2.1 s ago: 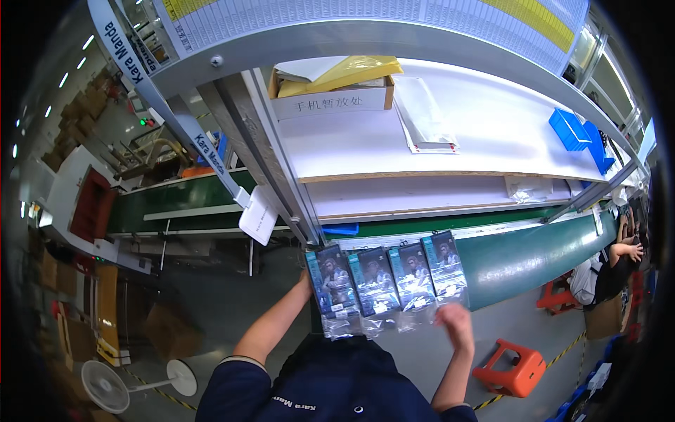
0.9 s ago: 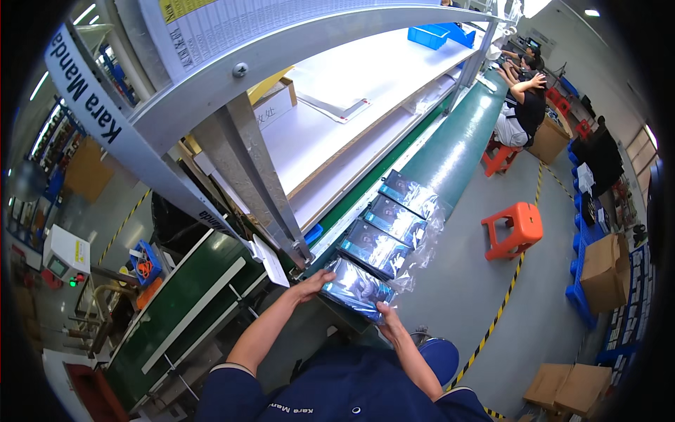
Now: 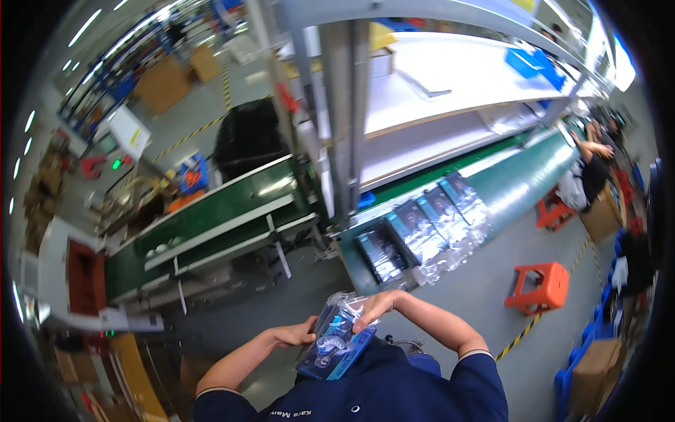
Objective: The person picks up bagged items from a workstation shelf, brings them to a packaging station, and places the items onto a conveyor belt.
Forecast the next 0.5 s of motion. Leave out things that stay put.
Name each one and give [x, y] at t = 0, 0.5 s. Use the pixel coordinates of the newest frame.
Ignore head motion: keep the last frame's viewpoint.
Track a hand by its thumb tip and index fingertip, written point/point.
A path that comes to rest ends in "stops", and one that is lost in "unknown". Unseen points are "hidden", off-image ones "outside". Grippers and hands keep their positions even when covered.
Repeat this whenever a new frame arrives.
stack of bagged blue boxes: [335, 341] [315, 365]
left hand: [313, 338]/[327, 319] [309, 382]/[307, 358]
right hand: [357, 331]/[340, 323] [271, 359]/[255, 310]

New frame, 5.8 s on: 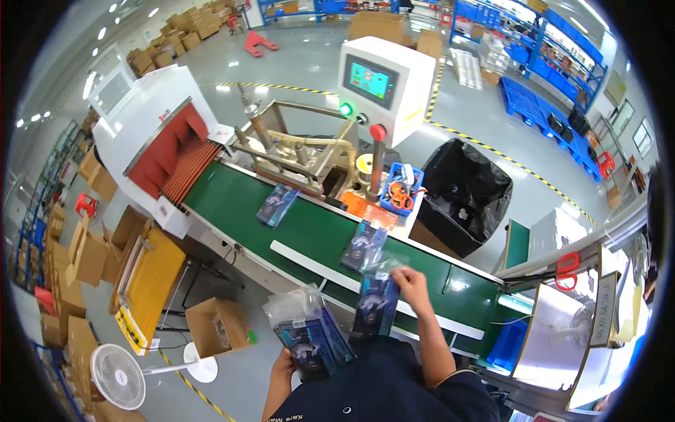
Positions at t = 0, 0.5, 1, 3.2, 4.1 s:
stack of bagged blue boxes: hidden [310, 334] [318, 286] [275, 335] [247, 294]
bagged blue box: [378, 301] [445, 280] [380, 316] [214, 165] [214, 165]
right hand: [394, 275]/[391, 276] [462, 258]/[458, 261] [369, 292]/[367, 290] [284, 317]/[282, 298] [382, 271]/[378, 270]

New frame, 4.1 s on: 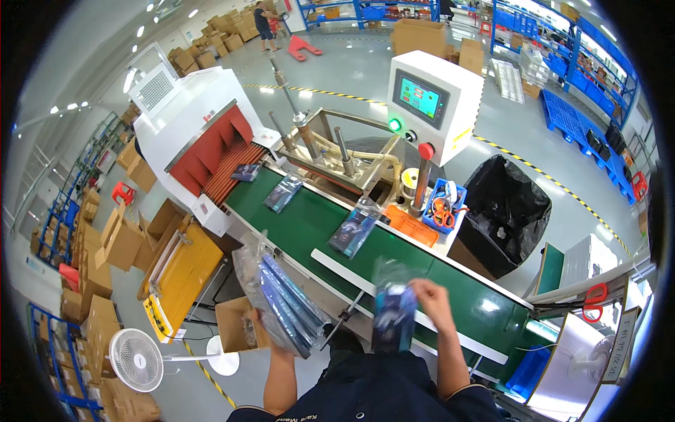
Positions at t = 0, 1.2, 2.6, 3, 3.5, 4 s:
stack of bagged blue boxes: [283, 301] [329, 347] [300, 309] [327, 333] [314, 334] [307, 331]
bagged blue box: [393, 311] [399, 261] [331, 219] stops
bagged blue box: hidden hidden [452, 308] [450, 284] [414, 267] [403, 261]
left hand: [254, 313]/[280, 288] [306, 352]/[324, 345] [277, 316]/[293, 301] [297, 331]/[316, 321] [288, 336]/[303, 324] [282, 340]/[297, 325]
right hand: [417, 289]/[413, 287] [412, 251]/[415, 253] [480, 285]/[474, 289] [470, 268]/[469, 271] [435, 259]/[435, 258] [399, 262]/[403, 256]

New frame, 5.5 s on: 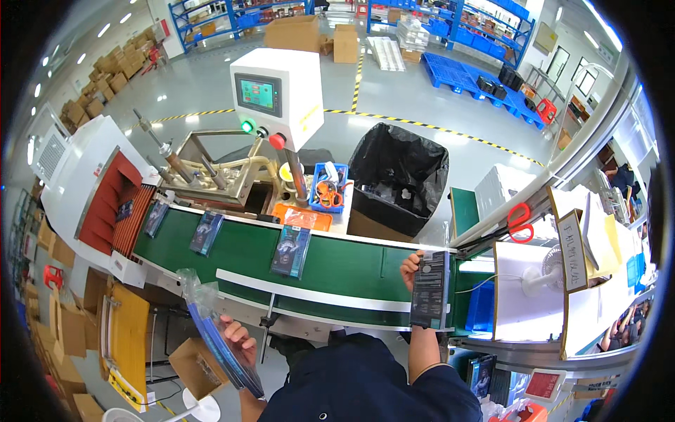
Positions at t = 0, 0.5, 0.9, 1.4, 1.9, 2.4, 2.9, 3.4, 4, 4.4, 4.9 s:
stack of bagged blue boxes: [221, 340] [211, 350] [189, 350] [188, 352] [232, 345] [261, 334] [262, 321] [240, 324] [251, 332] [254, 337] [254, 339]
bagged blue box: [430, 289] [367, 263] [328, 257] [263, 260] stops
bagged blue box: hidden hidden hidden hidden hidden hidden [297, 328] [387, 262] [333, 255] [309, 251] [292, 252]
left hand: [213, 334]/[222, 319] [213, 345]/[217, 333] [205, 340]/[205, 330] [205, 345]/[205, 330] [232, 344]/[245, 331] [262, 343]/[266, 328] [260, 329]/[266, 315] [228, 331]/[238, 321] [248, 340]/[257, 329] [259, 342]/[263, 331] [264, 344]/[266, 333]
right hand: [431, 258]/[422, 255] [386, 237]/[386, 239] [354, 231]/[358, 232] [272, 274]/[271, 270] [254, 321]/[252, 317] [297, 275]/[290, 278] [303, 308]/[300, 305] [403, 238]/[402, 240] [351, 238]/[352, 239] [329, 241]/[327, 239] [277, 310]/[269, 306]

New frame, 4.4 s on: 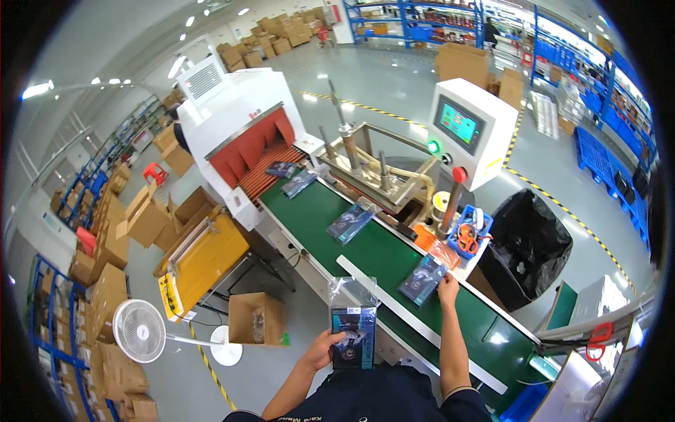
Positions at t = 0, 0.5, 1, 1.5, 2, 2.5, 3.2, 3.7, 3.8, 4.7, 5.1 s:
stack of bagged blue boxes: [353, 330] [355, 333] [384, 342] [448, 351] [486, 324] [450, 300] [422, 276] [421, 285] stops
bagged blue box: [424, 279] [289, 186] stops
left hand: [343, 335]/[351, 327] [346, 339]/[353, 331] [373, 350]/[381, 342] [387, 295]/[399, 295] [337, 384]/[336, 379] [349, 392]/[347, 389] [312, 393]/[314, 388] [317, 412]/[321, 405] [330, 416]/[334, 410] outside outside
right hand: [443, 278]/[442, 275] [379, 317]/[372, 309] [405, 333]/[403, 325] [468, 334]/[465, 331] [504, 309]/[504, 310] [473, 290]/[476, 292] [428, 281]/[438, 273] [410, 392]/[421, 385] [403, 421]/[414, 416] outside outside

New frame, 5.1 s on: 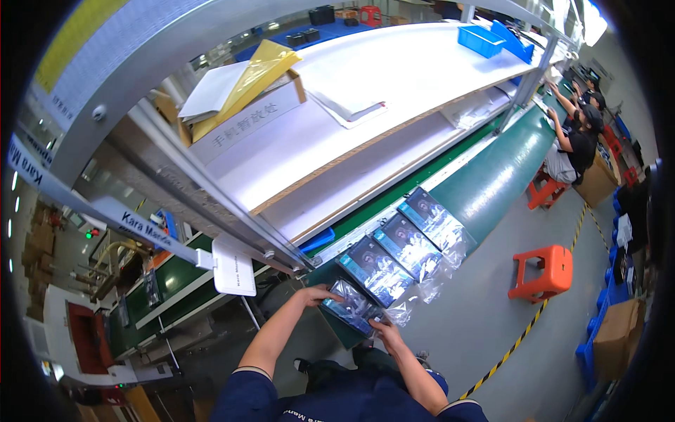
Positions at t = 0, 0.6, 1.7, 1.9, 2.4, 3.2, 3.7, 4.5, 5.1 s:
stack of bagged blue boxes: [355, 307] [333, 353] [180, 405] [175, 399] [143, 385] [128, 359] [117, 351] [107, 364] [111, 352]
bagged blue box: hidden hidden hidden hidden [167, 288] [161, 289] [115, 309] stops
bagged blue box: hidden hidden hidden hidden hidden hidden [142, 337] [177, 272] [182, 274]
left hand: [342, 299]/[345, 294] [319, 344]/[323, 338] [220, 406]/[226, 399] [218, 401]/[223, 395] [181, 402]/[180, 390] [169, 385]/[170, 375] [155, 370]/[158, 361] [143, 388]/[145, 379] [150, 370]/[152, 363]
right hand: [371, 323]/[373, 317] [376, 341]/[381, 338] [197, 371]/[200, 367] [185, 361]/[193, 361] [162, 262]/[168, 265] [158, 274]/[163, 271] [133, 327]/[137, 328] [168, 248]/[174, 250] [176, 252]/[182, 251]

